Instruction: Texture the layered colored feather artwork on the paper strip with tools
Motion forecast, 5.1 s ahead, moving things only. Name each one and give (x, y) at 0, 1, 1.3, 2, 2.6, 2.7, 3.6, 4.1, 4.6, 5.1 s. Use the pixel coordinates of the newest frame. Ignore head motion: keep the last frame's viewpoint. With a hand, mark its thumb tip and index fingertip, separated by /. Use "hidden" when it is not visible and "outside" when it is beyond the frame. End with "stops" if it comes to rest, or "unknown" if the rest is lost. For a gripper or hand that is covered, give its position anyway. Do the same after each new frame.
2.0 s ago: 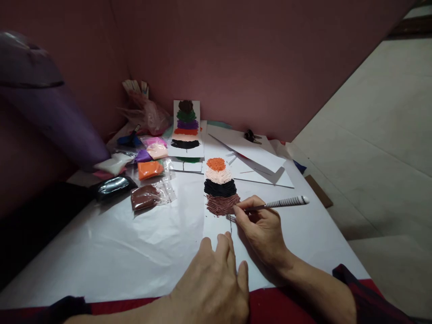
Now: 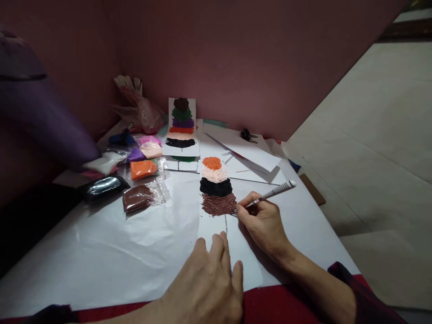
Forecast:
metal fork with striped white handle: (263, 197) (271, 191) (287, 198) (323, 216) (308, 195) (308, 197) (304, 193) (283, 198) (270, 200) (267, 198)
left hand: (236, 275)/(231, 269) (236, 274)/(232, 266) (233, 251)/(229, 262) (235, 220)/(232, 241) (238, 198)/(240, 201) (239, 201)/(239, 207) (237, 201)/(240, 211) (252, 223)/(243, 232) (247, 258)/(246, 264) (246, 258)/(246, 264)
right hand: (238, 205)/(242, 213) (246, 199)/(250, 205) (249, 202)/(252, 206) (269, 212)/(273, 216) (268, 188)/(272, 194) (269, 188)/(272, 194) (267, 187)/(269, 192) (254, 199)/(258, 207) (244, 205)/(248, 212) (244, 204)/(247, 212)

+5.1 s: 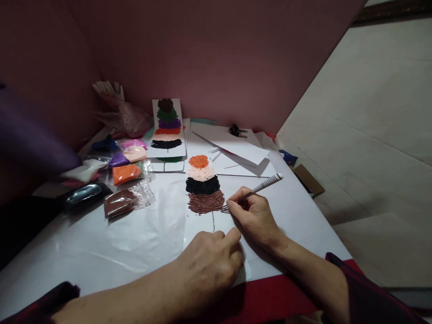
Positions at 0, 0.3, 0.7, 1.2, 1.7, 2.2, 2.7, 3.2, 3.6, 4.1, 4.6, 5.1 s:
metal fork with striped white handle: (251, 193) (251, 191) (257, 189) (252, 192) (249, 191) (253, 188) (246, 211) (162, 161) (172, 173) (172, 178) (173, 179) (168, 174)
left hand: (232, 255)/(233, 260) (231, 256)/(233, 261) (231, 256)/(234, 259) (232, 255)/(233, 261) (232, 254)/(232, 262) (231, 256)/(233, 260) (236, 234)/(237, 218) (182, 171)/(179, 186) (190, 176)/(183, 181) (189, 181)/(187, 189) (188, 181)/(185, 189) (182, 178)/(176, 181)
right hand: (229, 200)/(232, 208) (232, 199)/(235, 205) (234, 195)/(240, 202) (227, 199)/(232, 205) (229, 200)/(233, 206) (235, 196)/(238, 200) (233, 223)/(227, 231) (223, 212)/(218, 224) (222, 211)/(219, 224) (221, 212)/(218, 225) (219, 215)/(219, 227) (218, 216)/(218, 228)

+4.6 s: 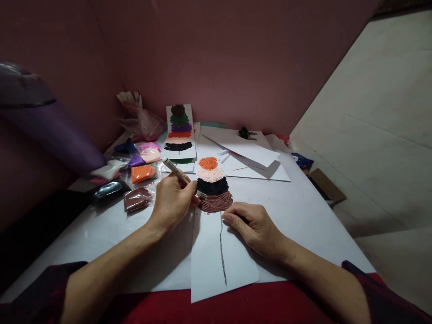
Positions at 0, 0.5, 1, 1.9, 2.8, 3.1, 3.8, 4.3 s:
left hand: (198, 181)/(195, 188) (192, 177)/(187, 180) (196, 183)/(191, 187) (194, 180)/(188, 181) (195, 179)/(189, 181) (193, 178)/(188, 180) (193, 179)/(187, 183) (189, 179)/(186, 182)

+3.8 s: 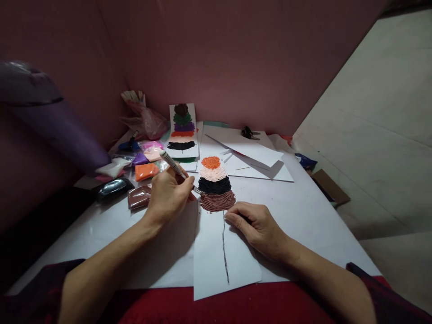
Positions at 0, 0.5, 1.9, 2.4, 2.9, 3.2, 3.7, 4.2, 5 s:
left hand: (196, 178)/(190, 182) (192, 178)/(188, 180) (199, 186)/(192, 190) (197, 185)/(191, 189) (194, 184)/(188, 187) (193, 180)/(186, 184) (200, 186)/(191, 191) (198, 187)/(192, 191) (192, 181)/(185, 184)

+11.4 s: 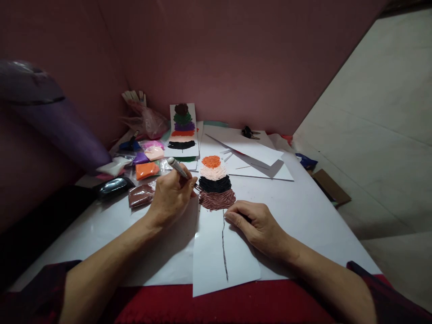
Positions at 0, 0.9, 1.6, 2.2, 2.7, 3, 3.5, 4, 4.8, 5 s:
left hand: (196, 179)/(190, 182) (202, 180)/(195, 184) (205, 179)/(199, 182) (204, 179)/(198, 180) (198, 177)/(193, 178) (197, 176)/(192, 178) (194, 175)/(190, 177) (195, 172)/(188, 173) (195, 176)/(190, 178) (195, 175)/(189, 177)

